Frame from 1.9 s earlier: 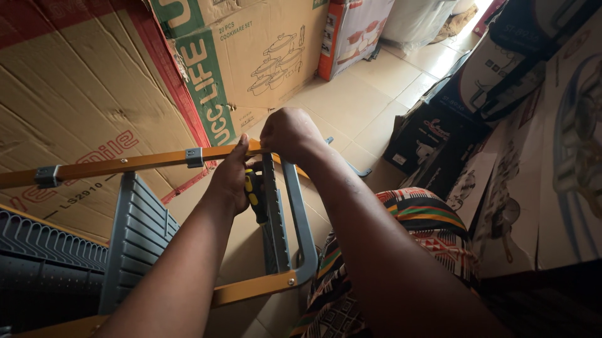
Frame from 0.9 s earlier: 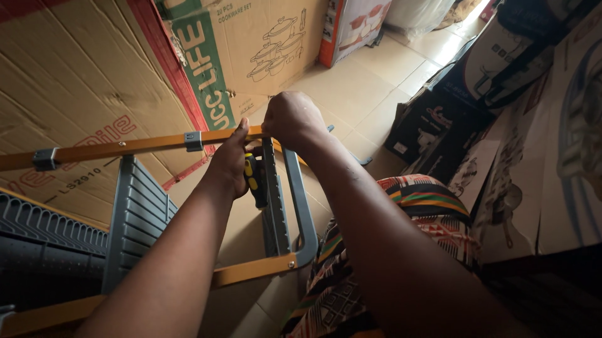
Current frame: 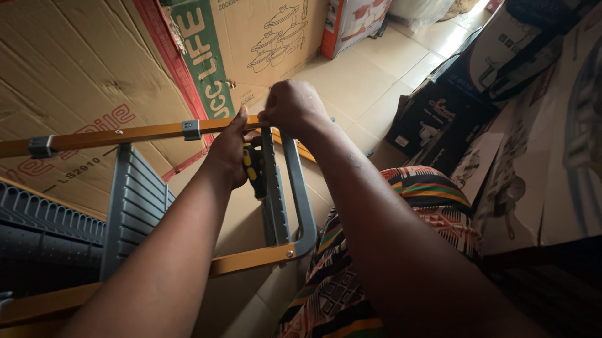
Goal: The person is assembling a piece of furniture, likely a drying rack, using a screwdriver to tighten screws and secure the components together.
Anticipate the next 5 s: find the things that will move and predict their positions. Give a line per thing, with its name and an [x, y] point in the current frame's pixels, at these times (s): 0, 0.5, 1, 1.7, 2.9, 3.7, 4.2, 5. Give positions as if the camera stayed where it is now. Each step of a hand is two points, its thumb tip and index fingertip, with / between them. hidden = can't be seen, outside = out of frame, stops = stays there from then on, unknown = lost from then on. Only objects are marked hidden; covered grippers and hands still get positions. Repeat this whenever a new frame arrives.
black and yellow screwdriver: [255, 176] [256, 174] [256, 176] [254, 176] [251, 176] [251, 177] [246, 182] [214, 185]
left hand: [242, 107]/[262, 120] [244, 105]/[257, 121] [228, 107]/[261, 121] [224, 101]/[261, 116] [220, 104]/[255, 122] [222, 104]/[256, 122] [236, 108]/[258, 128] [209, 112]/[211, 115]
right hand: [264, 117]/[273, 111] [264, 115]/[269, 112] [263, 115]/[272, 112] [266, 115]/[267, 110] [262, 113]/[266, 111] [257, 113]/[268, 111] [261, 109]/[271, 109] [259, 217]/[261, 205]

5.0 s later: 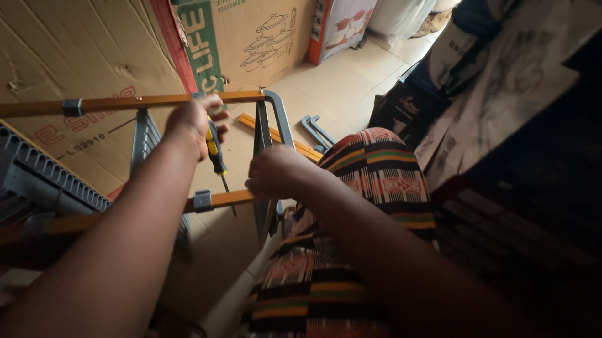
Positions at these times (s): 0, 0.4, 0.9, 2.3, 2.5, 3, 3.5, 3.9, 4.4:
orange and gray dish rack: [155, 171] [154, 178] [156, 192] [148, 195] [146, 194] [132, 195] [130, 196] [132, 198] [133, 200]
black and yellow screwdriver: [217, 161] [179, 163] [220, 284] hidden [247, 260] [251, 265] [251, 262] stops
left hand: [217, 98]/[218, 102] [142, 84]/[157, 91] [273, 248]/[275, 256] [262, 231]/[280, 213] [266, 218]/[263, 214] [268, 214]/[274, 212] [261, 210]/[269, 209] [260, 208]/[268, 207] [264, 214]/[269, 207]
right hand: [256, 188]/[258, 180] [266, 193]/[262, 183] [286, 196]/[282, 189] [281, 217]/[274, 201] [281, 216]/[274, 205] [267, 218]/[267, 204] [267, 211]/[266, 203] [264, 211]/[265, 203] [269, 210]/[268, 205]

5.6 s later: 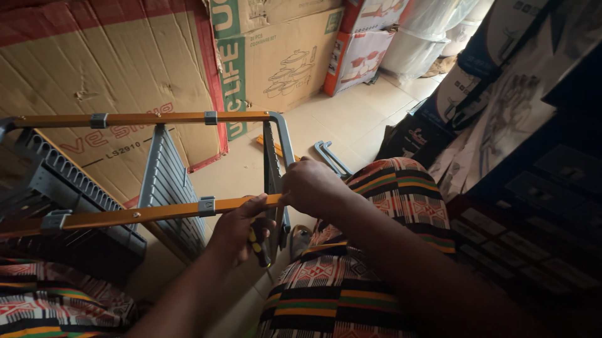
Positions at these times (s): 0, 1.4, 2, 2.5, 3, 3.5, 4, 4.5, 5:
right hand: [282, 200]/[288, 200] [284, 201]/[295, 202] [279, 202]/[282, 200] [281, 201]/[289, 200] [277, 198]/[278, 194] [278, 199]/[287, 196] [278, 201]/[283, 198] [277, 200]/[284, 194] [275, 200]/[276, 197]

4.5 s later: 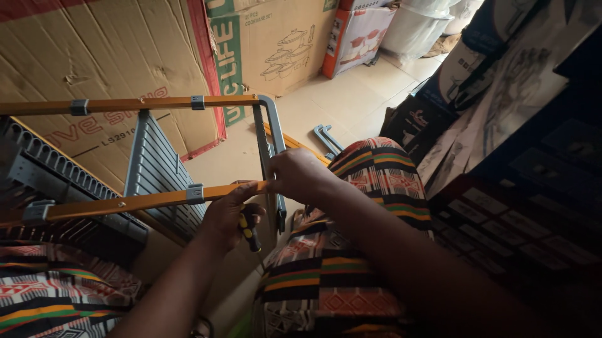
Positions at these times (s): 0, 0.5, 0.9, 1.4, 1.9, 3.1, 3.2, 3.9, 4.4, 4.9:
left hand: [251, 185]/[255, 186] [249, 186]/[255, 188] [249, 186]/[255, 189] [255, 192]/[260, 192] [263, 197]/[266, 189] [260, 194]/[259, 184] [260, 195]/[260, 185] [255, 191]/[258, 191] [250, 184]/[261, 191] [257, 194]/[261, 194]
right hand: [267, 187]/[274, 181] [265, 187]/[266, 184] [264, 187]/[267, 184] [269, 189]/[278, 185] [270, 188]/[267, 185] [265, 192]/[263, 183] [265, 191]/[262, 184] [260, 193]/[263, 186] [260, 191]/[270, 190] [261, 194]/[264, 186]

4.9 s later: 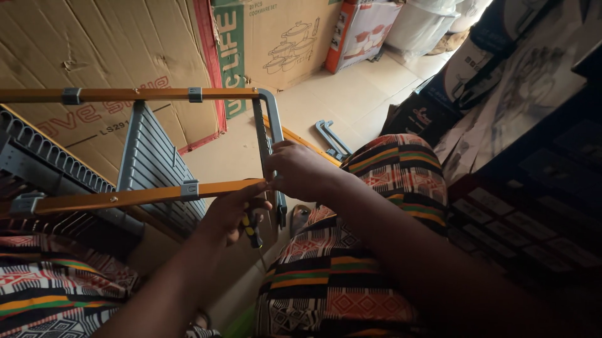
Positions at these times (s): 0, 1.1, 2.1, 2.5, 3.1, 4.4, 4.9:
right hand: [267, 188]/[270, 180] [265, 173]/[277, 179] [268, 170]/[279, 176] stops

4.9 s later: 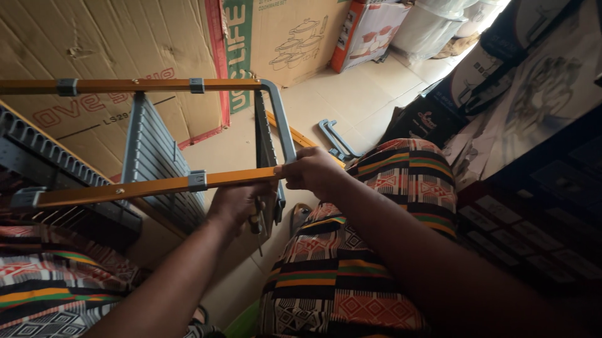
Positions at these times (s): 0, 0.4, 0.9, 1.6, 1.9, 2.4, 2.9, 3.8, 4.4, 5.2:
left hand: [268, 186]/[270, 188] [261, 172]/[264, 179] [259, 171]/[267, 180] [256, 170]/[264, 180] [257, 171]/[261, 177] stops
right hand: [277, 167]/[285, 170] [274, 172]/[289, 167] [271, 178]/[273, 175] [267, 177]/[273, 171] [268, 175]/[273, 171] [268, 177]/[276, 175] [265, 175]/[274, 172] [266, 176]/[275, 174] [261, 175]/[267, 174] [265, 176]/[274, 175]

